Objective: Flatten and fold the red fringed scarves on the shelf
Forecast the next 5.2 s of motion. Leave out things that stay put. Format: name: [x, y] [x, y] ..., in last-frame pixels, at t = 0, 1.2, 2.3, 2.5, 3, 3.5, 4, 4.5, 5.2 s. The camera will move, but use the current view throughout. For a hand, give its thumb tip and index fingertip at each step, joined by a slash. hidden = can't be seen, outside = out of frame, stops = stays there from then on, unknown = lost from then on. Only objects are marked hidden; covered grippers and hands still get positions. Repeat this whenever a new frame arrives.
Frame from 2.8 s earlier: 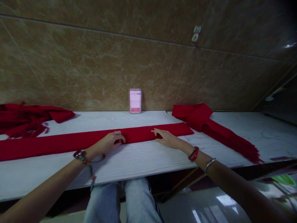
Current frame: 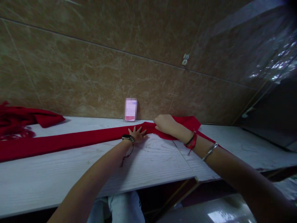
red fringed scarf: [88, 138] [85, 139] [73, 141] [73, 141] [71, 141] [66, 141] [67, 141] [85, 139] [91, 138]
left hand: [148, 136]/[147, 131] [127, 138]/[129, 135] [127, 153]/[121, 152] [127, 152]/[122, 151] [127, 155]/[119, 152] [108, 142]/[109, 137] unknown
right hand: [156, 127]/[155, 125] [141, 127]/[137, 127] [139, 129]/[137, 128] [140, 127]/[138, 127] [131, 137]/[128, 134] [123, 147]/[126, 147] [113, 148]/[116, 151] [139, 127]/[140, 130] [139, 131]/[135, 130]

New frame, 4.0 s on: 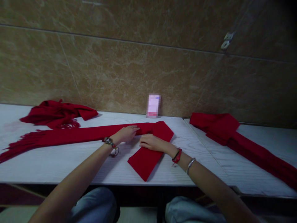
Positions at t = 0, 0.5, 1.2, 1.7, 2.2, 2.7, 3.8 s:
red fringed scarf: [104, 132] [115, 131] [120, 130] [118, 131] [117, 130] [111, 131] [122, 132]
right hand: [141, 142]/[142, 144] [162, 123]/[163, 126] [163, 127]/[159, 126] [166, 122]/[163, 117] [165, 121]/[164, 117] [154, 132]/[151, 126] [142, 137]/[138, 128]

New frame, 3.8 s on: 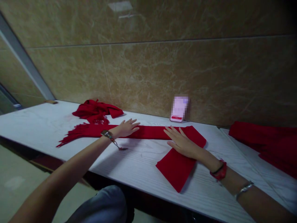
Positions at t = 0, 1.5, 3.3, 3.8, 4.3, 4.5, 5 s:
red fringed scarf: [144, 133] [132, 132] [176, 146] [176, 145] [173, 142] [172, 141] [170, 139]
left hand: [138, 129]/[140, 123] [95, 120]/[96, 120] unknown
right hand: [166, 142]/[161, 130] [139, 137]/[138, 128] [183, 134]/[180, 133] [191, 136]/[189, 135] [182, 149]/[179, 143] [181, 147]/[178, 143] [176, 147]/[174, 140]

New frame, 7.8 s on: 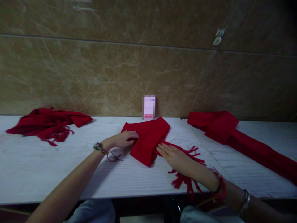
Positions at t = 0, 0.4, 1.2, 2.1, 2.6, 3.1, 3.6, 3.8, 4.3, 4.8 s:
left hand: [134, 140]/[141, 139] [132, 138]/[139, 136] [130, 137]/[137, 135] [142, 156]/[146, 143] [127, 141]/[138, 134] [123, 142]/[136, 140] [141, 144]/[145, 134] [135, 145]/[139, 136] [136, 134]/[138, 130] [127, 128]/[128, 122]

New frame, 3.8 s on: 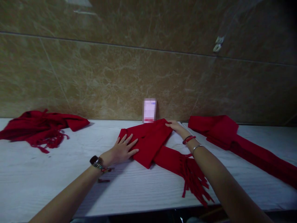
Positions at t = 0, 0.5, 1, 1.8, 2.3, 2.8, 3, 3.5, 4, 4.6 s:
red fringed scarf: [153, 145] [154, 147] [150, 148] [146, 144] [149, 141] [153, 143] [151, 145] [145, 150] stops
left hand: [136, 151]/[140, 141] [137, 139]/[139, 134] [127, 133]/[128, 126] [124, 134]/[122, 128] [163, 167]/[169, 156] [144, 166]/[156, 158] [146, 166]/[157, 163] [134, 154]/[143, 148] [131, 134]/[131, 132] [137, 142]/[133, 130]
right hand: [164, 125]/[163, 125] [150, 134]/[146, 131] [145, 134]/[141, 133] [151, 166]/[143, 154] [173, 145]/[167, 134] [170, 145]/[167, 137] [160, 145]/[153, 136] [155, 145]/[151, 137] [153, 156]/[147, 147] [150, 163]/[145, 151]

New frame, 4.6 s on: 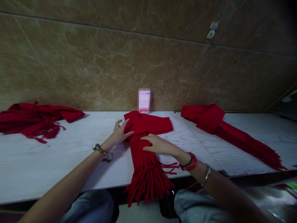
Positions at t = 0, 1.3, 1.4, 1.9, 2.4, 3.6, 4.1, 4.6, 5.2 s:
red fringed scarf: [141, 135] [143, 133] [141, 134] [143, 134] [144, 134] [145, 134] [147, 132] [146, 132] [160, 132]
left hand: [132, 130]/[128, 119] [136, 151]/[142, 147] [135, 142]/[140, 140] unknown
right hand: [144, 147]/[140, 137] [150, 134]/[145, 128] [146, 140]/[142, 139] [147, 174]/[138, 177] [143, 158]/[138, 157] [164, 127]/[163, 122] unknown

